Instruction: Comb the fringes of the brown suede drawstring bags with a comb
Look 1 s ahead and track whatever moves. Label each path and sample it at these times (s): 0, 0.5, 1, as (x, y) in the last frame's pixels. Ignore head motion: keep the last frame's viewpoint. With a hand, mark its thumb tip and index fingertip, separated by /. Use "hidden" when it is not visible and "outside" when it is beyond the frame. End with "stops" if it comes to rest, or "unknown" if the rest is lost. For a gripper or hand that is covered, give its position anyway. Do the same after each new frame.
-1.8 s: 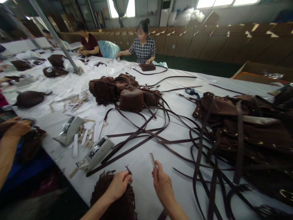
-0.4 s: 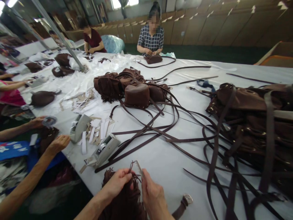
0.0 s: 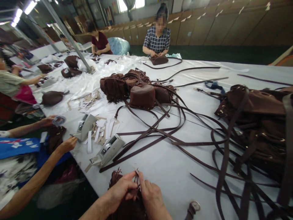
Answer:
brown suede fringed drawstring bag: (128, 203) (129, 205) (126, 212)
small pale comb: (138, 176) (137, 179) (160, 161)
left hand: (137, 188)/(142, 178) (134, 175)/(136, 171) (132, 187)/(123, 193)
right hand: (146, 184)/(140, 173) (140, 179)/(137, 185) (163, 165)/(162, 173)

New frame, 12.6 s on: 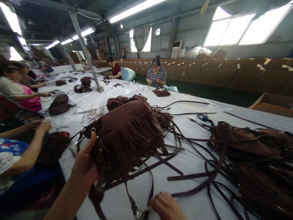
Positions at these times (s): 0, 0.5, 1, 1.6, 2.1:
brown suede fringed drawstring bag: (127, 137) (142, 151) (142, 163) (144, 186) (144, 171)
small pale comb: (136, 173) (116, 200) (191, 174) (178, 182) (179, 172)
left hand: (97, 135)/(108, 128) (121, 135)/(136, 134) (123, 135)/(139, 136) (123, 198)/(132, 192) (127, 168)/(132, 163)

